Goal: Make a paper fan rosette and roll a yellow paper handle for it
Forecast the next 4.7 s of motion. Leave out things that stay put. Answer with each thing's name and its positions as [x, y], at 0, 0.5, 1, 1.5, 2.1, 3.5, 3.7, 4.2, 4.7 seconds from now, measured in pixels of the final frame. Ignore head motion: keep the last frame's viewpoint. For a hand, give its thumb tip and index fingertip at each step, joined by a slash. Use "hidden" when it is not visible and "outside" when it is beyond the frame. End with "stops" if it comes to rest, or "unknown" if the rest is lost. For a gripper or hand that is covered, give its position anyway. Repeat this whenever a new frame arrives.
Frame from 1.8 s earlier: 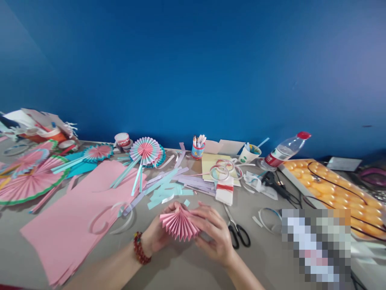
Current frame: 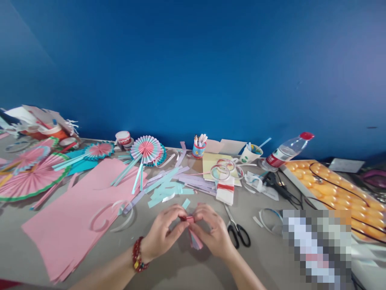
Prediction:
pink pleated paper fan: [193, 230] [193, 232] [193, 233] [192, 234] [193, 234] [192, 236] [191, 229] [191, 211] [192, 214]
left hand: [185, 222]/[189, 221] [182, 222]/[191, 222] [183, 221]/[188, 222] [185, 222]/[186, 226] [185, 221]/[185, 228] [187, 222]/[184, 231] [186, 216]/[184, 219] [187, 215]/[187, 200] [186, 214]/[188, 201]
right hand: [191, 223]/[193, 226] [191, 224]/[195, 228] [190, 225]/[193, 228] [197, 228]/[196, 233] [197, 229]/[196, 232] [191, 225]/[194, 233] [196, 222]/[192, 214] [202, 214]/[204, 192] [211, 211]/[202, 199]

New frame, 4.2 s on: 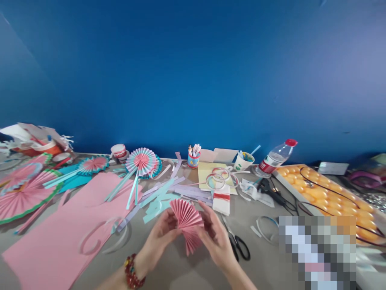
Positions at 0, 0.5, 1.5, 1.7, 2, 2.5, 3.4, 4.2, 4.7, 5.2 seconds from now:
pink pleated paper fan: [188, 224] [188, 229] [184, 223] [182, 220] [183, 220] [184, 227] [194, 246] [192, 251] stops
thin white tape roll: [215, 182] [215, 182] [215, 182] [215, 182] [215, 182] [215, 182] [215, 180] [366, 186] [211, 199] [222, 218]
left hand: [182, 229]/[183, 213] [181, 227]/[184, 213] [179, 222]/[181, 213] [178, 218]/[179, 211] [179, 219]/[181, 211] [180, 221]/[182, 216] [187, 235]/[191, 220] [208, 186]/[206, 186] [198, 198]/[200, 198] [199, 210]/[199, 214]
right hand: [198, 227]/[199, 204] [206, 223]/[198, 210] [196, 222]/[199, 210] [196, 224]/[197, 206] [197, 226]/[196, 210] [198, 226]/[194, 209] [223, 189]/[221, 194] [341, 180]/[338, 183] [220, 215]/[219, 218] [213, 216]/[213, 214]

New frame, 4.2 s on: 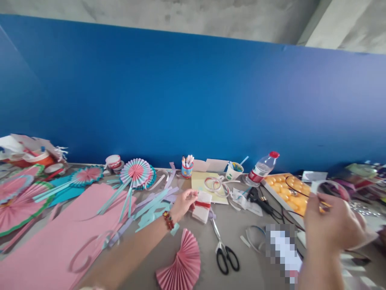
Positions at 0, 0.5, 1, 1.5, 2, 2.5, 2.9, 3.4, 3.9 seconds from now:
pink pleated paper fan: [183, 263] [183, 263] [183, 263] [182, 263] [183, 269] [180, 255] [184, 245] [181, 249] [178, 263]
thin white tape roll: [332, 196] [201, 210] [211, 229] [217, 231] [215, 233] [222, 235] [218, 260] [211, 261] [213, 252]
left hand: [200, 196]/[199, 196] [189, 209]/[191, 209] [190, 221]/[189, 225] [182, 253]/[180, 248] [175, 261]/[177, 257] [182, 245]/[177, 246] [181, 237]/[180, 235] [186, 240]/[182, 238] [187, 254]/[187, 247]
right hand: [313, 190]/[312, 192] [209, 226]/[208, 228] [203, 226]/[203, 225] [217, 237]/[217, 239] [216, 241]/[214, 243] [226, 238]/[225, 242] [222, 262]/[225, 270] [208, 255]/[213, 262] [205, 250]/[205, 254]

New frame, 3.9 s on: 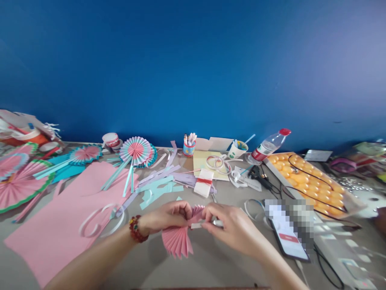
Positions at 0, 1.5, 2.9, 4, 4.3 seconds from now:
pink pleated paper fan: [182, 232] [181, 235] [182, 239] [180, 242] [179, 242]
left hand: [191, 225]/[190, 219] [193, 228]/[193, 223] [198, 230]/[190, 223] stops
right hand: [208, 221]/[208, 225] [200, 223]/[204, 222] [207, 219]/[204, 223] [212, 223]/[210, 222] [215, 220]/[214, 221]

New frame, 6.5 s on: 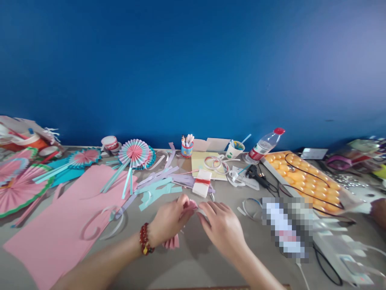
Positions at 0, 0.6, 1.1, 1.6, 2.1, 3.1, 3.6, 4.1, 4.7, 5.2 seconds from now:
pink pleated paper fan: [180, 226] [184, 214] [184, 218] [183, 219] [182, 224] [180, 224] [178, 225] [171, 214] [181, 220] [183, 211]
left hand: [192, 208]/[188, 209] [181, 213]/[188, 198] [193, 207]/[194, 210] [190, 207]/[192, 207] [189, 206]/[191, 208] [191, 207]/[191, 211] [192, 208]/[191, 212] [184, 197]/[182, 201] [193, 206]/[189, 210] [186, 203]/[184, 189]
right hand: [203, 212]/[200, 210] [200, 213]/[197, 213] [200, 212]/[198, 215] [200, 212]/[198, 210] [200, 213]/[196, 210] [199, 211]/[196, 215] [200, 214]/[197, 216] [207, 219]/[201, 213] [193, 211]/[193, 195] [198, 203]/[195, 200]

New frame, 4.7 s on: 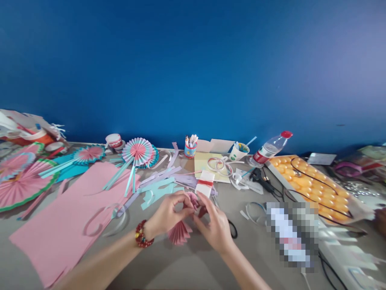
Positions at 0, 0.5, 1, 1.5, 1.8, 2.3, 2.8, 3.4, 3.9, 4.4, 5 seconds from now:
pink pleated paper fan: [183, 222] [186, 212] [188, 212] [190, 216] [193, 214] [192, 211] [191, 215] [191, 216] stops
left hand: [195, 208]/[191, 212] [188, 204]/[187, 190] [192, 209]/[195, 217] [194, 210]/[194, 223] [194, 214]/[199, 220] [185, 214]/[186, 181] [188, 218]/[190, 183] [188, 220]/[192, 185] [188, 223]/[192, 186] [189, 223]/[193, 185] [186, 225]/[193, 185]
right hand: [195, 212]/[196, 196] [200, 205]/[197, 202] [203, 197]/[199, 198] [201, 210]/[195, 205] [201, 211]/[195, 210] [200, 210]/[195, 207] [198, 212]/[191, 213] [200, 213]/[192, 212] [200, 212]/[193, 212] [201, 214]/[194, 214] [201, 215]/[193, 215]

